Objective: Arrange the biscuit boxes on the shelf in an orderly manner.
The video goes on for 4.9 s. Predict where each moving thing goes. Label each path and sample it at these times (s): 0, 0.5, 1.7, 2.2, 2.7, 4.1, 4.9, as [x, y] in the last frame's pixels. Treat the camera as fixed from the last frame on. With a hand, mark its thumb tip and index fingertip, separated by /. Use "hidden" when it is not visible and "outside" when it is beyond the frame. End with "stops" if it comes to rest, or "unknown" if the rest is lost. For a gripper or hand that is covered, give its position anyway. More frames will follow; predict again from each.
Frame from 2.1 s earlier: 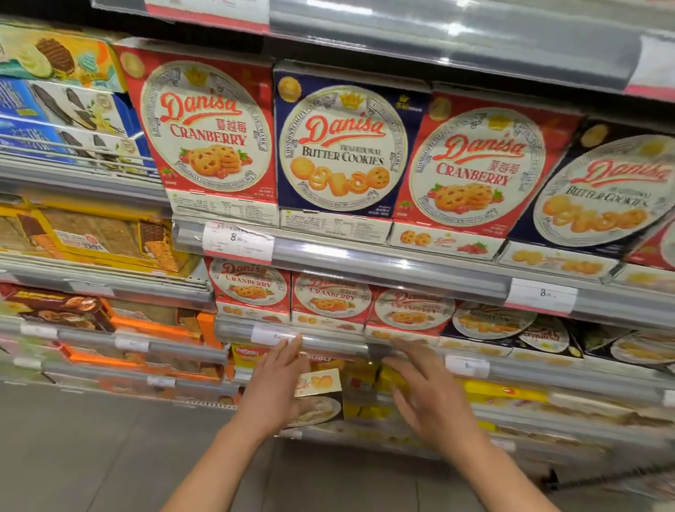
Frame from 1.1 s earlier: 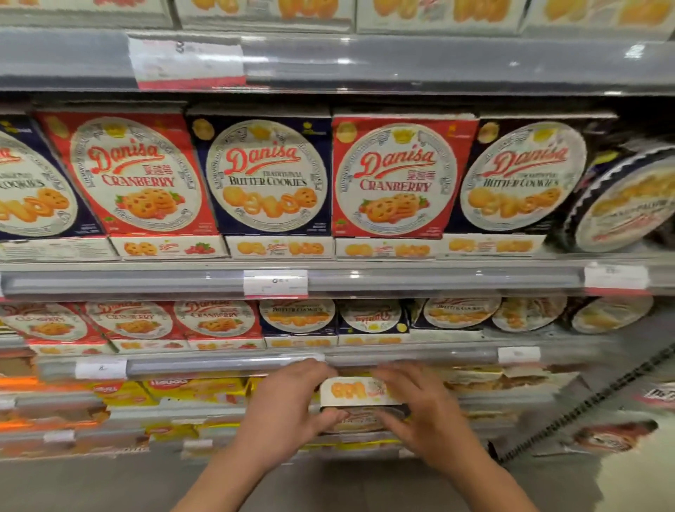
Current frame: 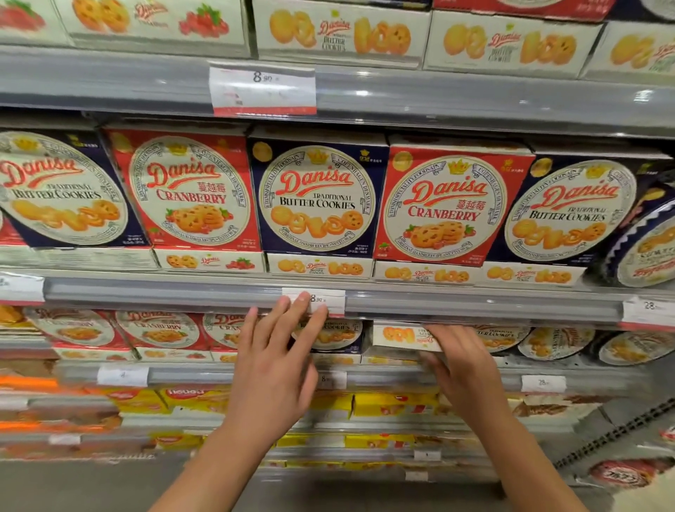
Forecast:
red Danisa cranberry cookies box: [448, 203] [448, 203] [431, 210] [447, 228] [391, 299] [1, 204] [70, 187]
blue Danisa butter cookies box: [61, 188] [61, 188] [61, 188] [61, 188] [61, 188] [74, 358] [71, 360]
left hand: [309, 359]/[319, 307] [310, 361]/[319, 309] [316, 361]/[320, 305] [318, 358]/[321, 304] [186, 275]/[178, 228] [48, 384]/[50, 337] [54, 374]/[57, 333]
right hand: [427, 354]/[427, 328] [423, 323]/[434, 323] [462, 201]/[473, 153] [475, 235]/[492, 168] [394, 299]/[394, 244] outside [71, 210]/[45, 124]

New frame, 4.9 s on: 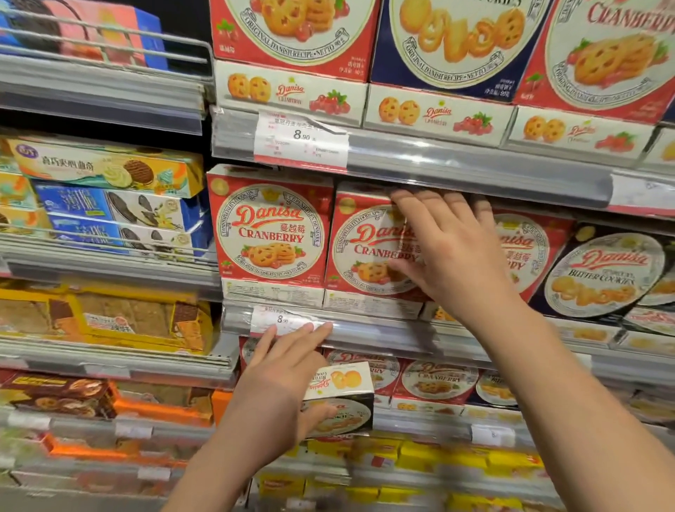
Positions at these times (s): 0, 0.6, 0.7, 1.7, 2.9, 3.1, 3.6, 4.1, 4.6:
blue Danisa butter cookies box: [335, 401] [374, 404] [415, 402] outside [663, 287] [667, 285] [663, 298] stops
left hand: [334, 415]/[326, 373] [395, 413]/[372, 373] [444, 411]/[417, 366] [634, 392]/[597, 367] [560, 412]/[548, 365] [572, 410]/[551, 369] outside/[669, 199] [649, 242]/[637, 194] [652, 240]/[636, 196]
right hand: [392, 265]/[404, 195] [427, 365]/[422, 304] [444, 394]/[435, 319] outside outside outside outside outside outside

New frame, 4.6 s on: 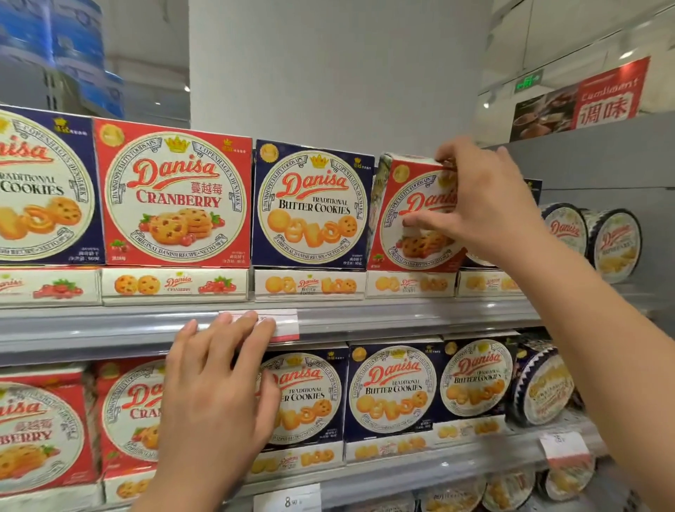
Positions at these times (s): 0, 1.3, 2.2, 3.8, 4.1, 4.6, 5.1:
red Danisa cranberry cookies box: [420, 214] [350, 300] [220, 169] [27, 186] stops
blue Danisa butter cookies box: [42, 186] [42, 186] outside outside outside [204, 397] [297, 391]
left hand: [266, 369]/[260, 325] [20, 159]/outside outside outside outside unknown
right hand: [403, 220]/[438, 163] [330, 295]/[319, 227] [123, 111]/[142, 50] outside outside [230, 369]/[214, 314] [307, 381]/[290, 310]

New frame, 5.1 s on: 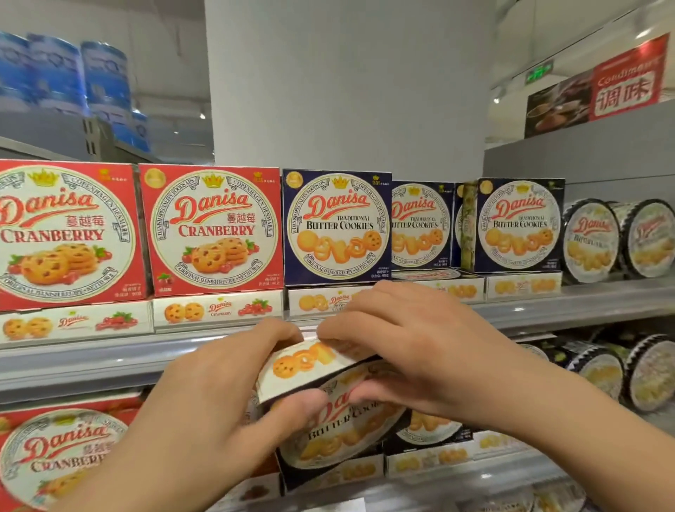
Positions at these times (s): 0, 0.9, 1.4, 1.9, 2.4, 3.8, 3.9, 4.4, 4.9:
red Danisa cranberry cookies box: [61, 234] [61, 234] [61, 234] [61, 234] [61, 234] [92, 235] [92, 235] [96, 232] [63, 249]
blue Danisa butter cookies box: [335, 406] [474, 218] [451, 223] [438, 221] [430, 246] stops
left hand: [291, 385]/[271, 364] [296, 391]/[291, 343] [295, 387]/[290, 342] [296, 388]/[290, 343] [297, 388]/[291, 342] outside outside outside outside
right hand: [349, 397]/[327, 331] [483, 205]/[478, 152] [453, 221]/[455, 165] [432, 234]/[434, 169] [430, 222]/[432, 172] [7, 199]/[23, 155] [9, 198]/[22, 152] [20, 201]/[32, 154] [74, 392]/[86, 365]

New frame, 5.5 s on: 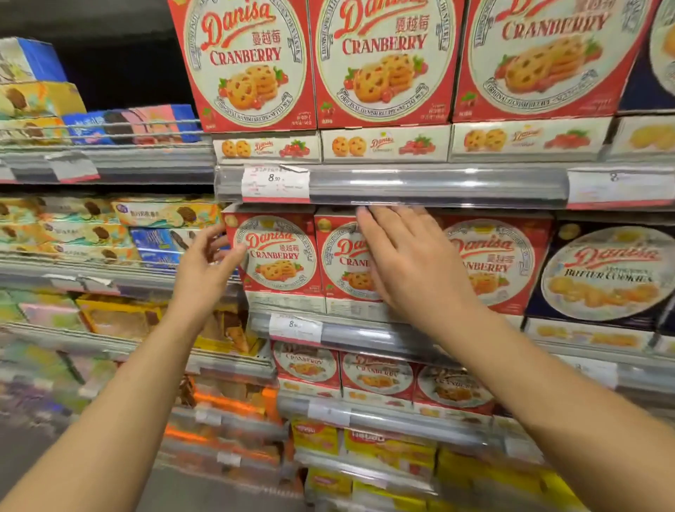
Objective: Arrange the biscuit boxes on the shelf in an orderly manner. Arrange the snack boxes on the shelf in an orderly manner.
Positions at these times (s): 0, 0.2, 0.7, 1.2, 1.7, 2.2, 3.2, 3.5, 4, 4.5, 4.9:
red Danisa cranberry cookies box: [356, 257] [364, 255] [374, 256] [364, 259] stops
yellow sandwich cookie box: [167, 212] [167, 212] [167, 212] [167, 212] [167, 212] [167, 212] [167, 212] [130, 210] [121, 216] [93, 253] [28, 237]
left hand: [244, 247]/[231, 229] [249, 257]/[245, 245] [253, 257]/[246, 239] [277, 346]/[280, 315] [276, 361]/[285, 322] [192, 336]/[211, 311] [134, 307]/[142, 282] [136, 303]/[145, 292] [140, 319]/[140, 296] [16, 209]/[41, 206] outside
right hand: [378, 257]/[374, 208] [385, 248]/[380, 207] [398, 240]/[389, 209] [362, 361]/[361, 323] [342, 365]/[351, 324] [277, 366]/[307, 340] [172, 230]/[193, 201] [188, 240]/[190, 205] [167, 255]/[177, 217] [107, 301]/[128, 270] [28, 277]/[83, 256]

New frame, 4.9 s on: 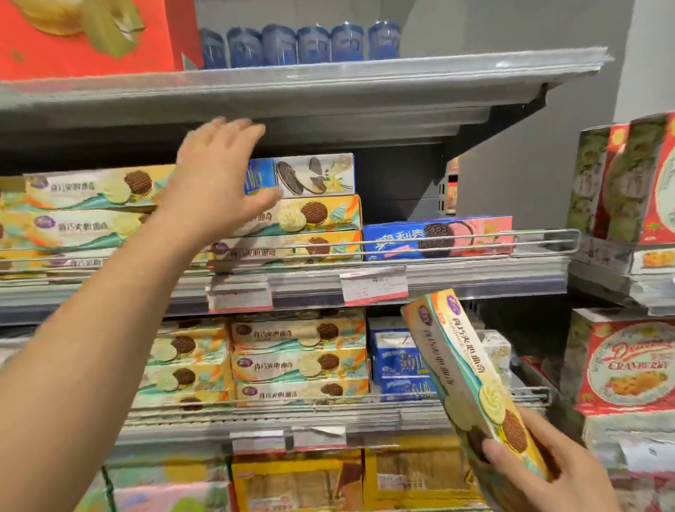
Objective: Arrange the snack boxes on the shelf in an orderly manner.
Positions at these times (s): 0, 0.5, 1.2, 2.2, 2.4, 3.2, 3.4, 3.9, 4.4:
yellow sandwich cookie box: [475, 391] [472, 386] [334, 169] [274, 183] stops
blue and white Oreo Thins box: [283, 177] [274, 181] [285, 314] [310, 311] [367, 317] [464, 330] [451, 326] [440, 326] [440, 326]
left hand: [280, 193]/[255, 138] [266, 212]/[261, 146] [256, 374]/[257, 300] [276, 365]/[272, 294] [333, 371]/[325, 299] [417, 350]/[397, 312] [417, 355]/[392, 315] [400, 369]/[366, 331] [411, 378]/[382, 343]
right hand: [483, 455]/[491, 405] [466, 457]/[481, 406] [381, 207]/[375, 149] [340, 230]/[346, 213] [384, 318]/[390, 273] [510, 337]/[529, 304] [492, 321]/[514, 302] [505, 344]/[521, 319] [499, 355]/[504, 329]

